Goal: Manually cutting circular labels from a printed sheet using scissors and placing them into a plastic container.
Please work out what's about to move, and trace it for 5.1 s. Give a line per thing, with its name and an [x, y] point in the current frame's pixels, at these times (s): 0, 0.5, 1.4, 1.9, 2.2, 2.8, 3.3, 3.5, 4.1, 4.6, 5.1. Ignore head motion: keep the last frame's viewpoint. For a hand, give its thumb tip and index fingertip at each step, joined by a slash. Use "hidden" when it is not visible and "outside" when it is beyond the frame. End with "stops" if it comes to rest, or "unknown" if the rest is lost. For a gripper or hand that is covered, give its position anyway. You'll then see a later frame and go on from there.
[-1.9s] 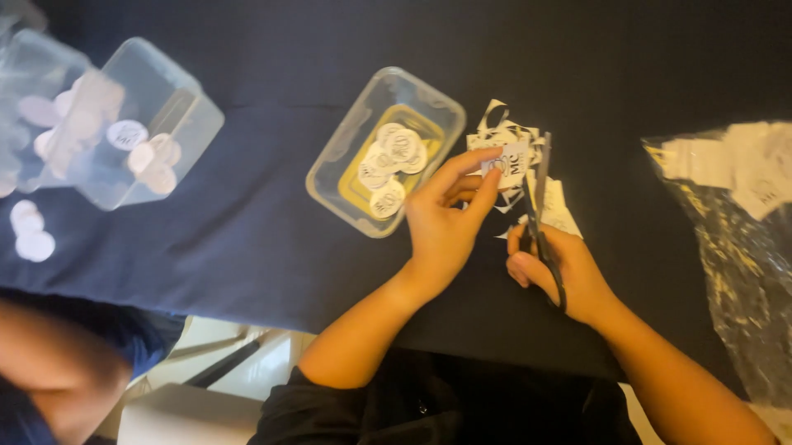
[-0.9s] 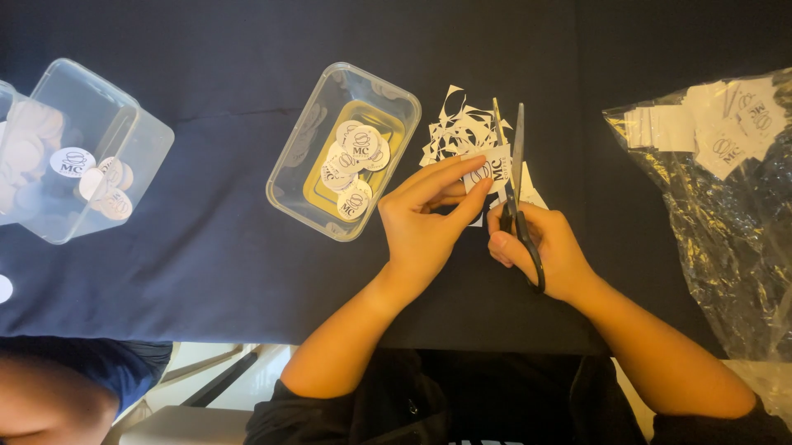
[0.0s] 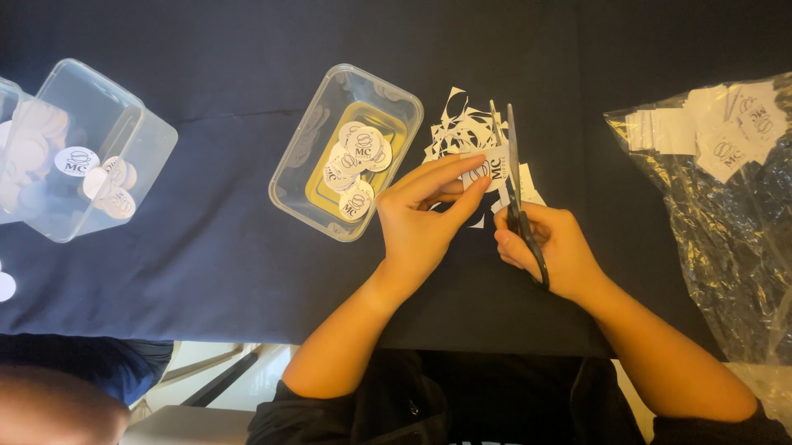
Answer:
left hand: [488, 181]/[476, 154] [483, 178]/[475, 152] [480, 175]/[459, 138] [482, 180]/[463, 142] [483, 181]/[465, 143] [482, 182]/[466, 144] [479, 179]/[464, 144] [481, 179]/[467, 142] stops
right hand: [494, 233]/[492, 237] [496, 233]/[499, 234] [494, 229]/[498, 230] [491, 235]/[496, 233] [493, 232]/[498, 234] [493, 231]/[498, 233] [497, 231]/[499, 231] [497, 230]/[499, 228] [503, 233]/[509, 232] stops

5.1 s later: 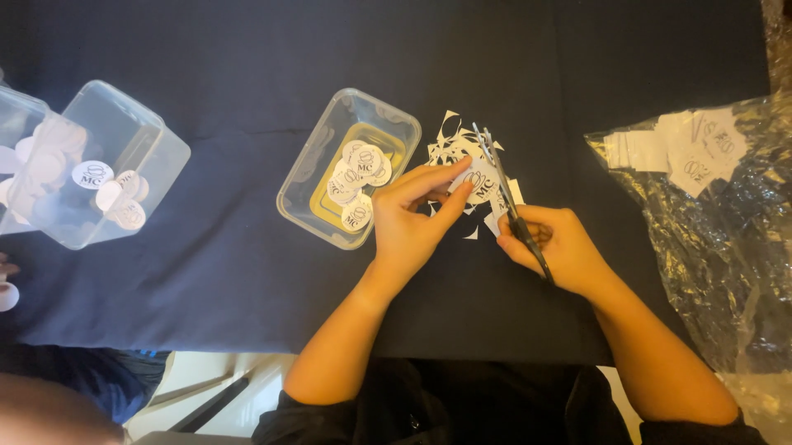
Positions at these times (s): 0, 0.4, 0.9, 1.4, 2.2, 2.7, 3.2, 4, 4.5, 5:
left hand: [470, 186]/[464, 158] [470, 187]/[467, 159] [471, 186]/[468, 159] [470, 187]/[467, 160] [476, 185]/[459, 156] [469, 186]/[447, 150] [465, 185]/[445, 149] [473, 191]/[456, 156] [476, 193]/[460, 158] [476, 193]/[462, 158]

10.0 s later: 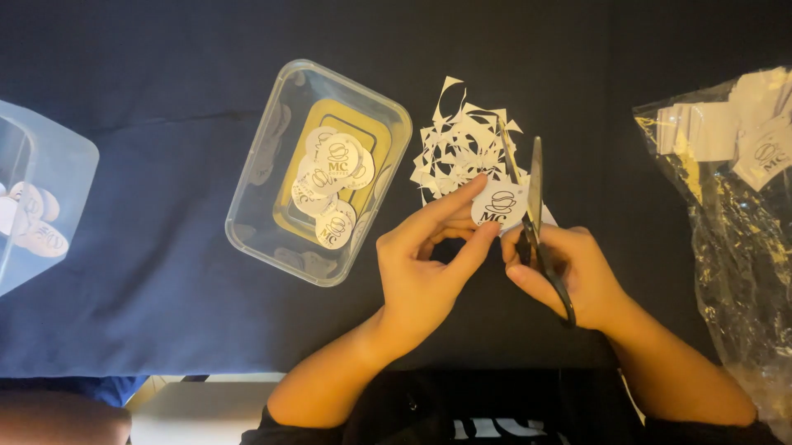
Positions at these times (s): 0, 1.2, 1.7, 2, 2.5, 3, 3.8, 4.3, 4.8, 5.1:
left hand: [495, 226]/[478, 178] [489, 219]/[483, 172] [490, 220]/[483, 172] [490, 220]/[483, 172] [484, 218]/[485, 174] [483, 222]/[486, 178] [478, 228]/[484, 186] [482, 232]/[485, 188] [484, 231]/[483, 181] [481, 225]/[474, 187]
right hand: [502, 270]/[506, 263] [512, 265]/[511, 262] [514, 261]/[516, 262] [518, 263]/[521, 266] [518, 269]/[537, 277] [518, 265]/[520, 268] [516, 276]/[517, 267] [513, 268]/[515, 266] [516, 263]/[518, 262] [517, 260]/[516, 263]

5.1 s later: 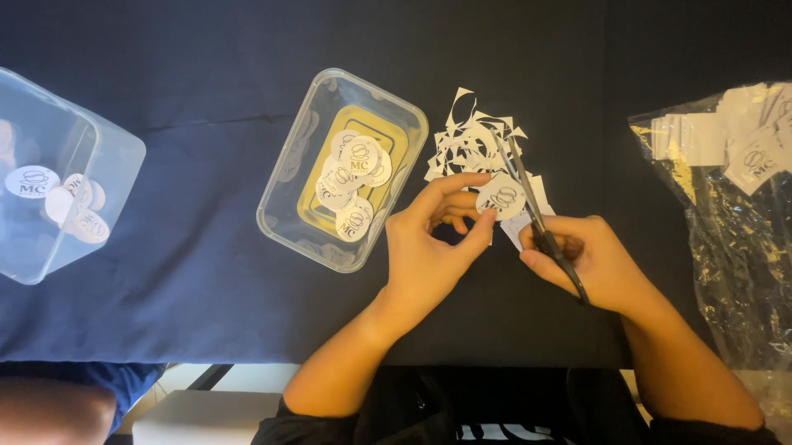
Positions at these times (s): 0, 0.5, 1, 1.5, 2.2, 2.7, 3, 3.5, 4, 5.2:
black-handled scissors: [536, 215] [525, 227] [529, 223] [529, 225] [523, 215] [530, 212] [524, 210] [516, 219] [516, 226] [524, 215]
white paper label with MC logo: [501, 198] [481, 186] [491, 196] [493, 199] [478, 187] [463, 188] [469, 191] [471, 185] [492, 197] [501, 205]
left hand: [489, 214]/[484, 177] [465, 198]/[459, 158] [492, 206]/[484, 191] [488, 203]/[486, 187] [468, 187]/[469, 173] [451, 190]/[446, 166] [455, 190]/[447, 165] [465, 188]/[462, 172] [489, 206]/[481, 187] [495, 208]/[498, 192]
right hand: [522, 254]/[522, 257] [511, 268]/[510, 262] [511, 261]/[511, 257] [510, 262]/[512, 259] [502, 251]/[503, 249] [510, 250]/[512, 242] [502, 250]/[506, 241] [498, 265]/[499, 254] [492, 267]/[492, 253] [498, 255]/[501, 242]

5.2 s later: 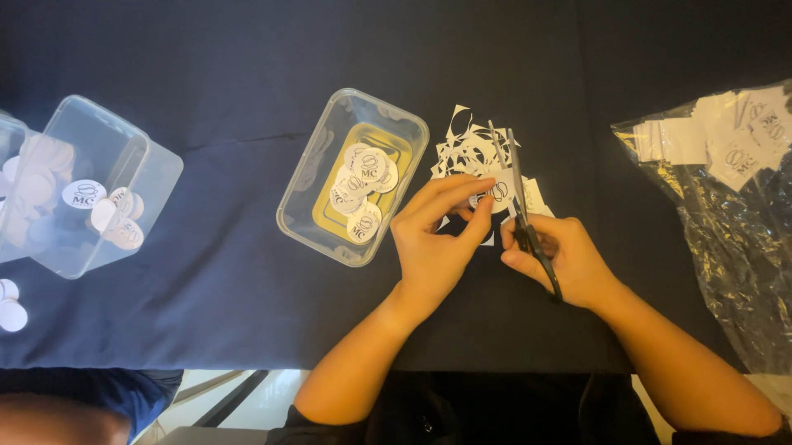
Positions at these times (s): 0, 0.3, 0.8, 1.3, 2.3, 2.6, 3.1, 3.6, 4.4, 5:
left hand: [489, 196]/[489, 179] [489, 198]/[489, 178] [484, 197]/[484, 177] [485, 199]/[482, 180] [494, 203]/[480, 181] [493, 202]/[482, 179] [496, 204]/[482, 183] [492, 201]/[448, 152] [499, 206]/[475, 173] [503, 212]/[478, 183]

